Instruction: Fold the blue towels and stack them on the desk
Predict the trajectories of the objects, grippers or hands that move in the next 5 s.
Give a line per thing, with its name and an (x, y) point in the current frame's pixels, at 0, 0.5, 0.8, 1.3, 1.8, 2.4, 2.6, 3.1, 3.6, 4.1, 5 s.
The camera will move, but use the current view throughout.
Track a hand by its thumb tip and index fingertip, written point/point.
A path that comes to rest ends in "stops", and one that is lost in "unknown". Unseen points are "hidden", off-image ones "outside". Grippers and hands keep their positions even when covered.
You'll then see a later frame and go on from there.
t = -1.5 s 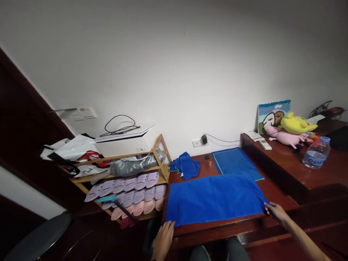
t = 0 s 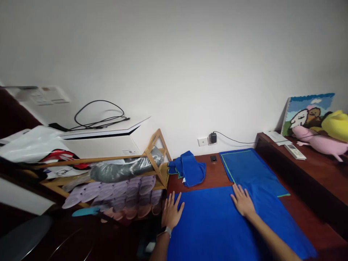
left hand: (182, 202)/(180, 192) (182, 201)/(179, 191) (181, 201)/(179, 191) (182, 200)/(179, 191) (182, 200)/(180, 191) (184, 201)/(181, 191) (192, 213)/(192, 200) (187, 228)/(186, 212) (183, 230)/(184, 215) (178, 236)/(179, 221) (176, 236)/(177, 221)
right hand: (231, 195)/(231, 186) (258, 192)/(259, 183) (258, 192)/(259, 183) (236, 194)/(235, 184) (259, 192)/(258, 183) (247, 191)/(247, 182) (207, 213)/(206, 199) (240, 220)/(238, 206) (274, 218)/(272, 204) (226, 229)/(224, 213) (232, 198)/(228, 187)

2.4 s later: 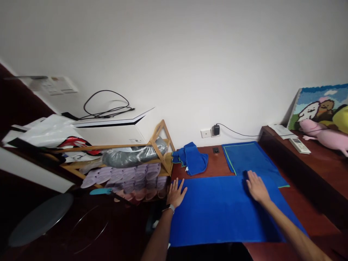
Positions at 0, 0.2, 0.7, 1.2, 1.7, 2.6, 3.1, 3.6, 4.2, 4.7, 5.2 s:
blue towel: (229, 209) (231, 210) (228, 209) (228, 209) (228, 209) (226, 208) (226, 204) (227, 206) (224, 208) (209, 215) (192, 218)
left hand: (186, 188)/(183, 179) (193, 198)/(193, 187) (188, 210)/(188, 198) (184, 212)/(186, 200) (180, 216)/(181, 204) (178, 216)/(180, 204) (177, 216)/(180, 204) unknown
right hand: (246, 182)/(247, 174) (207, 199)/(206, 187) (238, 207)/(237, 194) (270, 207)/(270, 195) (224, 214)/(222, 200) (231, 187)/(228, 178) (272, 182)/(271, 175) (271, 183)/(266, 176) (266, 174)/(263, 173) (198, 168)/(196, 169) (173, 188)/(173, 187)

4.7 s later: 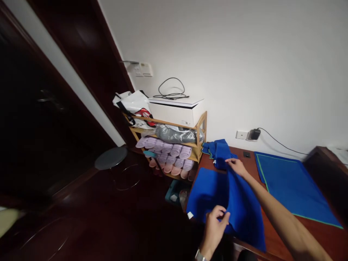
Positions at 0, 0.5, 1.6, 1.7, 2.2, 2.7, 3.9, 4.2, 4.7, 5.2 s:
blue towel: (234, 204) (214, 201) (235, 188) (251, 195) (306, 242) (274, 224) (234, 206) stops
left hand: (230, 212)/(227, 214) (187, 211)/(189, 213) (197, 181)/(197, 180) (205, 178)/(203, 178) (244, 200)/(229, 197) (229, 186)/(227, 186) (217, 205)/(215, 193) (222, 196)/(223, 186) (250, 194)/(251, 185) (218, 179)/(218, 171)
right hand: (229, 162)/(225, 162) (200, 171)/(199, 170) (279, 174)/(277, 173) (303, 180)/(297, 179) outside (302, 176)/(296, 174) (250, 191)/(249, 182) (252, 195)/(253, 187) stops

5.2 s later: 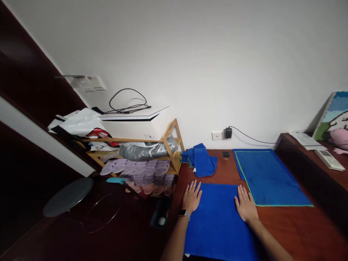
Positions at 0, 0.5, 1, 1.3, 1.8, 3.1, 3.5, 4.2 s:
blue towel: (219, 220) (218, 217) (218, 218) (216, 216) (217, 213) (216, 213) (215, 213) (215, 210)
left hand: (200, 191)/(200, 182) (200, 188)/(200, 179) (218, 195)/(217, 185) (198, 192)/(197, 182) (198, 191)/(197, 181) (198, 204)/(195, 193) (207, 207)/(206, 194) (198, 210)/(195, 197)
right hand: (235, 196)/(238, 186) (233, 193)/(235, 183) (233, 193)/(236, 184) (233, 193)/(235, 183) (238, 209)/(239, 197) (237, 221)/(240, 207) (237, 220)/(240, 206) (236, 217)/(239, 204)

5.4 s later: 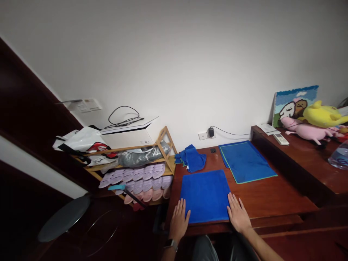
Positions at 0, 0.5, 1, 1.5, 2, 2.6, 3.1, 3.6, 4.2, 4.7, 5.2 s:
blue towel: (205, 195) (205, 196) (206, 199) (208, 199) (209, 198) (207, 199) (205, 199) (207, 199) (204, 195) (208, 201) (233, 218)
left hand: (188, 210)/(186, 198) (188, 211)/(184, 199) (193, 203)/(191, 191) (202, 181)/(199, 173) (191, 179)/(189, 171) (189, 182)/(187, 175) (218, 184)/(216, 175) (182, 192)/(181, 183) (184, 228)/(185, 217) unknown
right hand: (227, 206)/(227, 195) (220, 181)/(222, 173) (219, 179)/(221, 172) (219, 179)/(221, 172) (219, 179)/(221, 172) (220, 179)/(221, 172) (220, 179)/(221, 172) (219, 178)/(221, 171) (231, 224)/(223, 212) (241, 224)/(229, 220) (280, 206)/(274, 206)

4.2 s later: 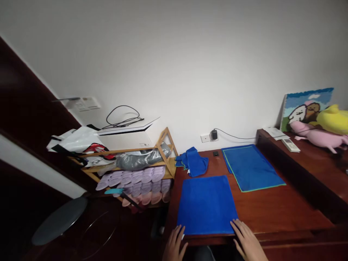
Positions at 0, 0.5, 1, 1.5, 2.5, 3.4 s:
blue towel: (207, 204) (211, 213) (244, 242) (248, 153) (246, 161) (246, 161)
blue towel: (197, 162) (197, 162) (197, 162) (197, 162) (197, 162) (192, 146)
right hand: (236, 240)/(227, 225) (249, 243)/(235, 237) (300, 232)/(292, 230) (278, 136)/(275, 136) (229, 192)/(223, 192) (197, 136)/(197, 136)

